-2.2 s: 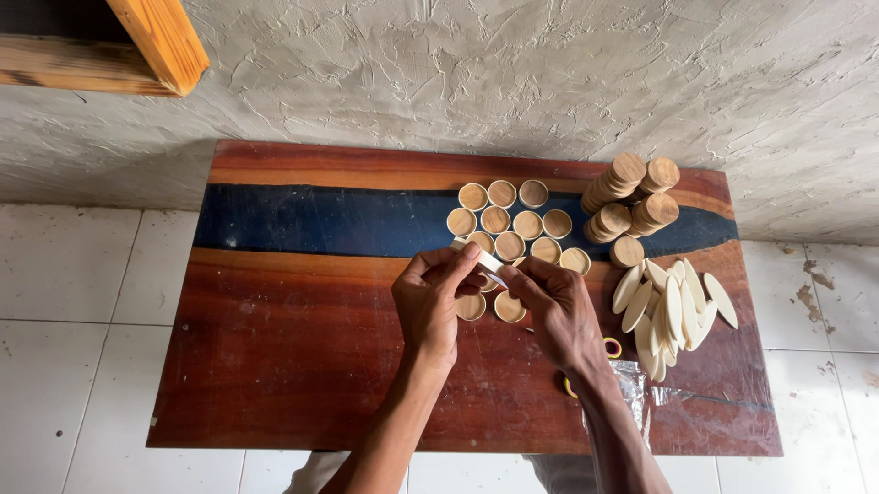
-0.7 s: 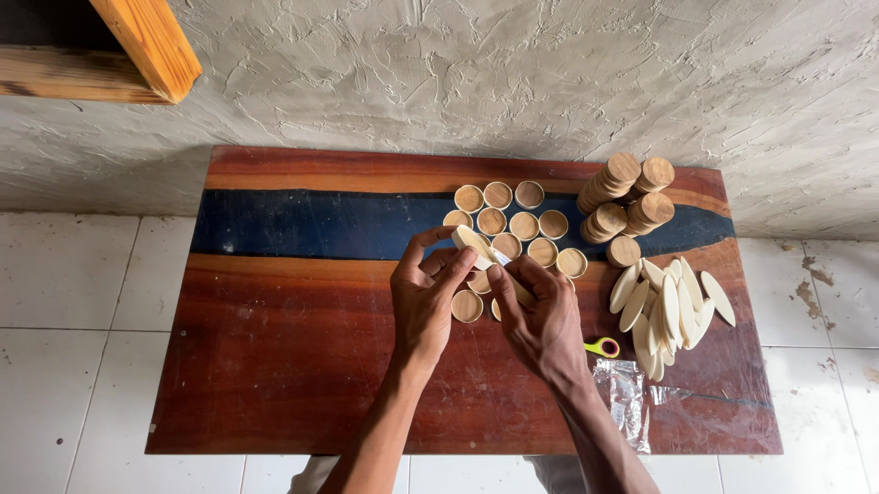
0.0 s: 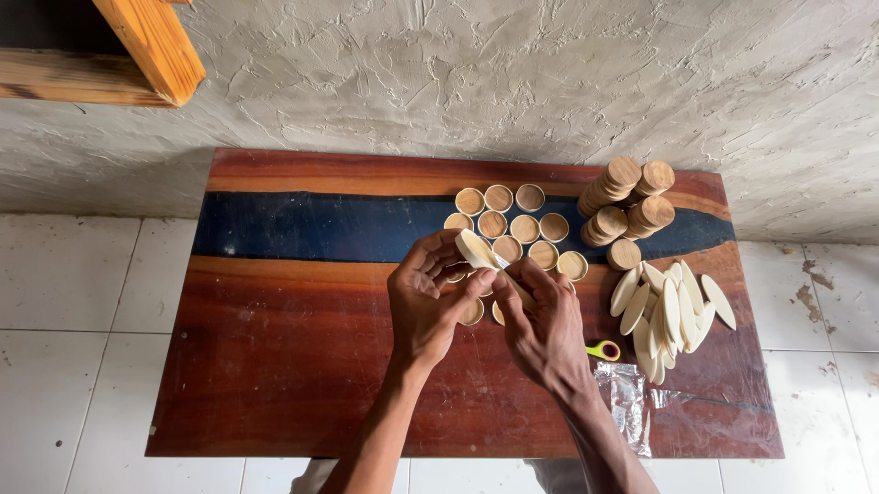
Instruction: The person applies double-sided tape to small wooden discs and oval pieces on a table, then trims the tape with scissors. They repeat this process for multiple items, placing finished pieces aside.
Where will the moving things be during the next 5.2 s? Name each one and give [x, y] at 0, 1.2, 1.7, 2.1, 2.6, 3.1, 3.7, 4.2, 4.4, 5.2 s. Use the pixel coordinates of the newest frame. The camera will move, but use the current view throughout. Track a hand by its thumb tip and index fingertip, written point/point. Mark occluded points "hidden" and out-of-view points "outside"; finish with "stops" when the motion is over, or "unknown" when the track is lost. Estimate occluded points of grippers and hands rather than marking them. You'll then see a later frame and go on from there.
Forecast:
oval wooden piece: [475, 250] [457, 246] [464, 249] [464, 250] [466, 251] [472, 252] [476, 257] [482, 266] [485, 266] [471, 252]
roll of double-sided tape: [512, 279] [515, 270] [518, 267] [516, 266] [516, 267] [520, 266] [519, 263] [507, 282] [513, 280] [499, 293]
left hand: [498, 277]/[465, 231] [451, 254]/[452, 233] [453, 255]/[462, 240] [454, 255]/[464, 244] [453, 254]/[464, 244] [458, 255]/[473, 251] [461, 255]/[477, 256] [470, 262]/[487, 269] [475, 261]/[489, 260] [480, 269]/[465, 236]
right hand: [498, 278]/[499, 294] [495, 279]/[502, 302] [495, 275]/[509, 302] [496, 273]/[516, 304] [497, 274]/[507, 301] [498, 274]/[511, 300] [495, 280]/[512, 245] [493, 297]/[485, 250] [493, 295]/[486, 254] [504, 289]/[504, 298]

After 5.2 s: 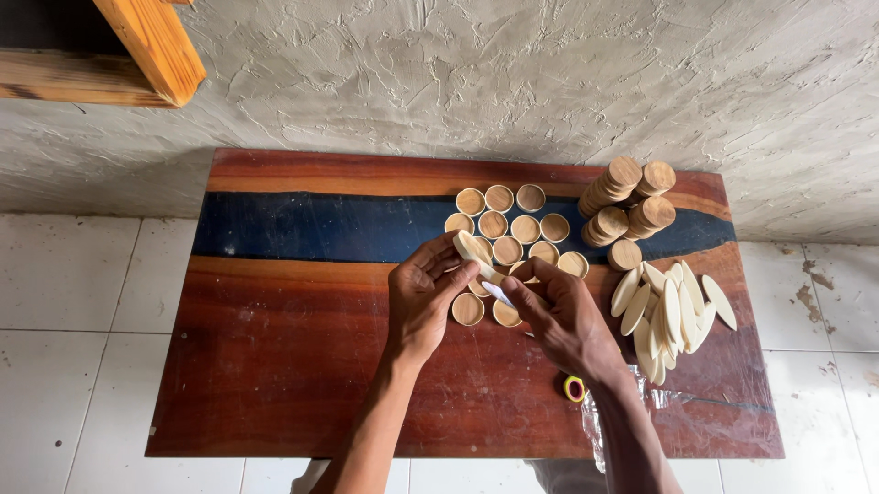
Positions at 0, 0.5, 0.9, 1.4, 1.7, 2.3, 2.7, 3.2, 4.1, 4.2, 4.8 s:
oval wooden piece: [472, 251] [457, 253] [461, 254] [462, 254] [468, 251] [456, 252] [450, 256] [466, 264] [468, 272] [471, 275] [497, 294]
roll of double-sided tape: [500, 292] [491, 282] [484, 284] [488, 282] [488, 283] [489, 284] [480, 300] [478, 324] [471, 331] [474, 337] [487, 352]
yellow-green handled scissors: [575, 379] [575, 379] [575, 379] [575, 379] [575, 379] [575, 379] [575, 379] [577, 348] [579, 341] [570, 347] [560, 339]
left hand: [482, 268]/[466, 235] [477, 263]/[452, 244] [480, 263]/[454, 243] [478, 265]/[456, 246] [480, 262]/[461, 237] [475, 255]/[451, 247] [469, 259]/[439, 245] [470, 266]/[461, 247] [469, 266]/[462, 257] [474, 270]/[468, 261] [501, 296]/[498, 278]
right hand: [505, 287]/[505, 297] [489, 278]/[494, 312] [487, 273]/[496, 314] [486, 273]/[497, 314] [487, 272]/[493, 310] [498, 271]/[499, 287] [573, 343]/[591, 327] [581, 374]/[584, 342] [593, 379]/[578, 333] [638, 351]/[573, 341] [582, 364]/[561, 342]

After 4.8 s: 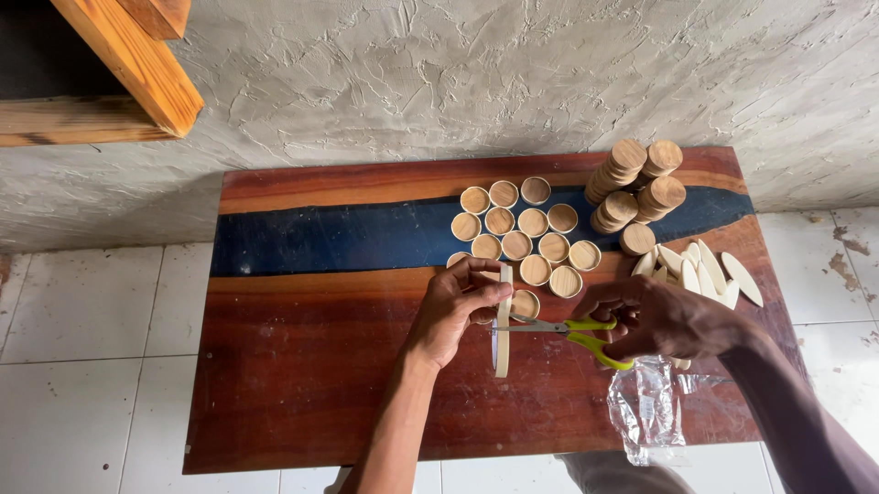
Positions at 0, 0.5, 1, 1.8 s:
oval wooden piece: [505, 290] [511, 294] [490, 280] [496, 282]
yellow-green handled scissors: [571, 329] [551, 324] [582, 344] [600, 340]
left hand: [509, 291]/[506, 274] [518, 289]/[513, 270] [484, 276]/[488, 268] [483, 273]/[494, 277]
right hand: [598, 353]/[575, 333] [583, 343]/[558, 322] [633, 377]/[582, 331] [589, 333]/[616, 323]

